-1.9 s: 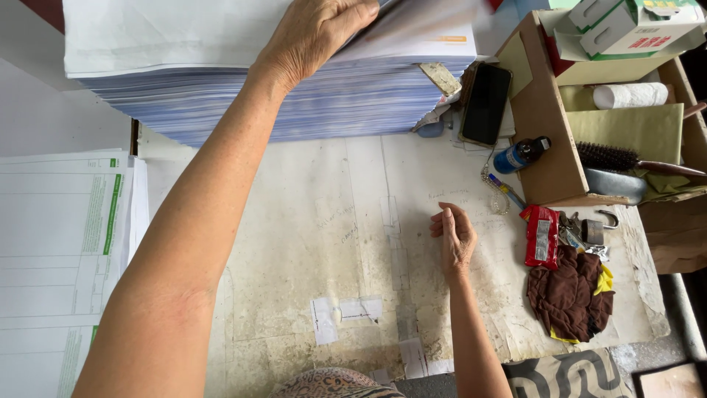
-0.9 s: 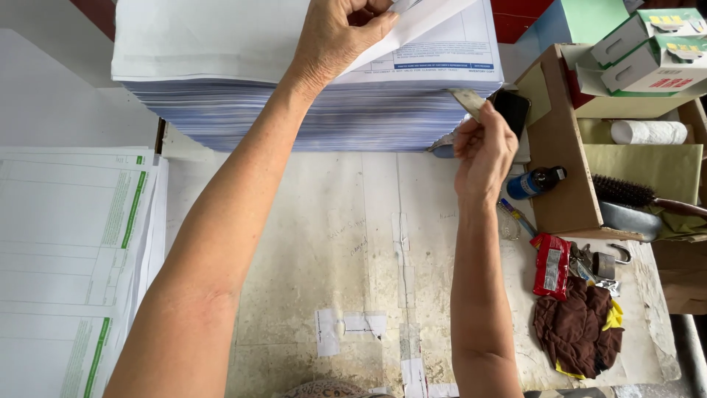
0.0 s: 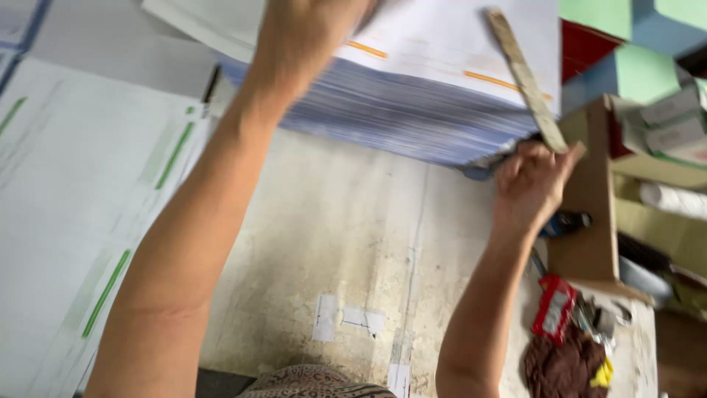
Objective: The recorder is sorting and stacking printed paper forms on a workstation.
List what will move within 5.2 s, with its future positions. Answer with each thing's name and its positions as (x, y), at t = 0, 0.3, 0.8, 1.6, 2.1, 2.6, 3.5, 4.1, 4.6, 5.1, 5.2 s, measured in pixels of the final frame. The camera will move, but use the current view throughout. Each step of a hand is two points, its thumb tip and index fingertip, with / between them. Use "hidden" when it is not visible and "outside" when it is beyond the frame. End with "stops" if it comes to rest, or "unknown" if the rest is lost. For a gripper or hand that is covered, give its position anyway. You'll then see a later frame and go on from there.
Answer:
flat wooden stick: (527, 80) (504, 25) (504, 25) (504, 25) hidden hidden hidden hidden hidden hidden hidden
large blank white paper sheet: (226, 20) (331, 163) (300, 233) (266, 258) (266, 258) hidden hidden hidden hidden hidden hidden
left hand: (402, 49)/(399, 64) (257, 245)/(263, 262) (225, 234)/(257, 233) (125, 145)/(128, 123) outside outside outside outside outside outside outside
right hand: (582, 158)/(529, 162) (555, 177)/(550, 167) (509, 104)/(538, 71) (306, 270)/(282, 229) (314, 189)/(323, 164) outside outside (277, 2)/outside outside outside outside

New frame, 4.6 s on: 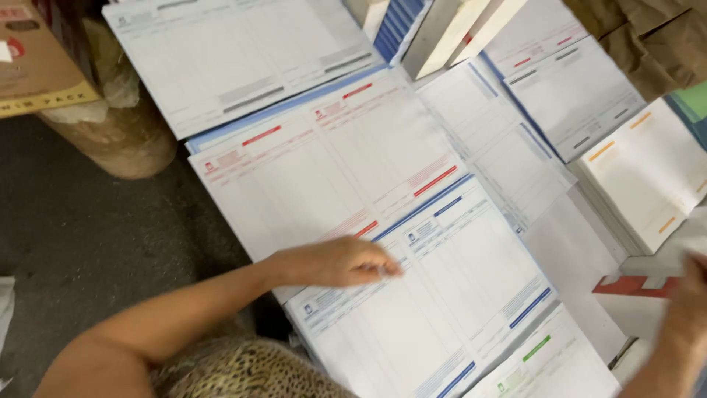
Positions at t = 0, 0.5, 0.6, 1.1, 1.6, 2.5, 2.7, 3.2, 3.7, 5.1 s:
small clear plastic container: hidden (237, 45) (204, 15) outside outside outside outside outside outside hidden
set of printed forms with orange-marked top sheet: outside outside outside outside outside outside outside outside outside (292, 72)
left hand: (381, 281)/(397, 274) (313, 137)/(327, 117) (278, 113)/(261, 47) (283, 109)/(276, 108) (256, 106)/(247, 109) (163, 59)/(172, 47) (105, 45)/(107, 48) (97, 33)/(110, 31) (148, 18)/(175, 7) outside
right hand: (677, 256)/(685, 252) (325, 163)/(322, 140) (314, 151)/(312, 132) (276, 107)/(278, 100) (403, 35)/(404, 26) (173, 58)/(194, 68) (170, 3)/outside (180, 9)/(180, 12) outside (223, 116)/(232, 133)

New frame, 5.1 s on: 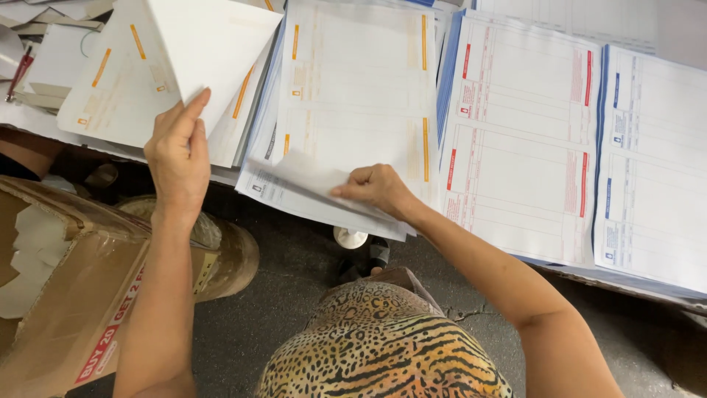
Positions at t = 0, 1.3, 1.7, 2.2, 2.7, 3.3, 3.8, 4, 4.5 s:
set of printed forms with orange-marked top sheet: (356, 105) (537, 148) (550, 163) outside outside (664, 170) outside outside outside
orange-marked printed forms: (188, 66) (269, 101) (303, 95) (529, 160) (539, 142) (544, 144) (606, 181) (609, 178) (620, 162)
left hand: (198, 121)/(206, 94) (241, 166)/(224, 164) (267, 189)/(259, 185) (557, 277)/(565, 246) (539, 231)/(524, 223) (524, 191)/(525, 160) (627, 279)/(627, 262) (609, 264)/(604, 257) (591, 208)/(576, 194)
right hand: (337, 202)/(355, 206) (504, 253)/(501, 244) (512, 251)/(515, 249) outside (681, 273)/(684, 266) (664, 251)/(662, 246) outside outside outside

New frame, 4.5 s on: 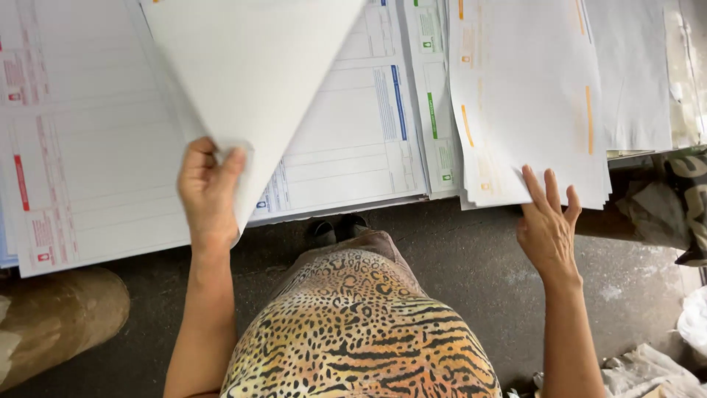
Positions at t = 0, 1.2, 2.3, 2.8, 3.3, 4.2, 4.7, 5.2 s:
set of printed forms with orange-marked top sheet: (525, 94) (506, 52) outside outside (660, 55) hidden hidden hidden
orange-marked printed forms: (254, 88) (367, 129) hidden hidden hidden hidden hidden hidden
left hand: (245, 151)/(229, 139) (478, 161)/(464, 168) outside outside (351, 110)/(356, 94) (105, 286)/(98, 265) (34, 384)/(28, 366) outside
right hand: (530, 211)/(517, 196) (524, 111)/(506, 106) outside outside (681, 153)/(698, 141) (113, 43)/(99, 33) outside outside

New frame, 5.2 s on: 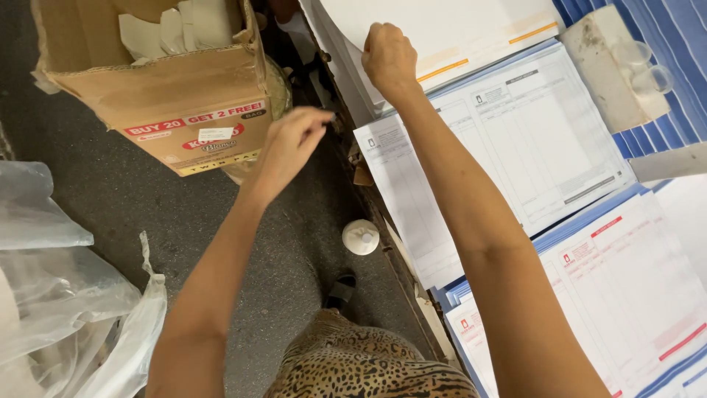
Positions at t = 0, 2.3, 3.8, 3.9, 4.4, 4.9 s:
set of printed forms with orange-marked top sheet: (453, 33) outside outside outside outside outside
orange-marked printed forms: hidden (451, 144) (509, 264) (497, 251) (527, 211) (562, 257)
left hand: (322, 130)/(330, 116) (418, 209)/(422, 209) (446, 331)/(463, 339) (446, 326)/(451, 323) (466, 225)/(475, 176) (493, 281)/(528, 253)
right hand: (372, 49)/(372, 52) outside outside outside outside outside

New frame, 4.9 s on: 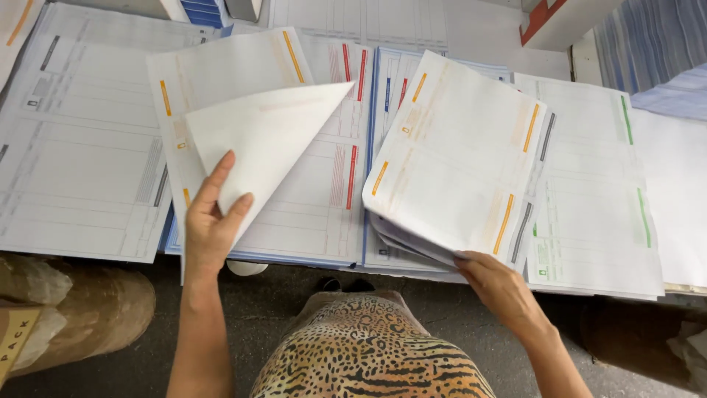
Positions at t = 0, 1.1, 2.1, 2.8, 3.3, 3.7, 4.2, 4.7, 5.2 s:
set of printed forms with orange-marked top sheet: (458, 160) (505, 82) (539, 141) (516, 154) (498, 151) (481, 148) (500, 109) (599, 41) (597, 58)
orange-marked printed forms: (249, 133) (328, 136) (346, 110) (357, 104) (441, 137) hidden hidden hidden hidden
left hand: (248, 195)/(232, 157) (360, 208)/(384, 191) (304, 173)/(260, 140) (347, 177)/(343, 150) (472, 246)/(482, 240) (489, 232)/(468, 245) (503, 160)/(495, 160) outside (437, 34)/outside
right hand: (463, 275)/(460, 265) (594, 94)/(621, 38) (543, 254)/(542, 241) (550, 256)/(553, 259) unknown

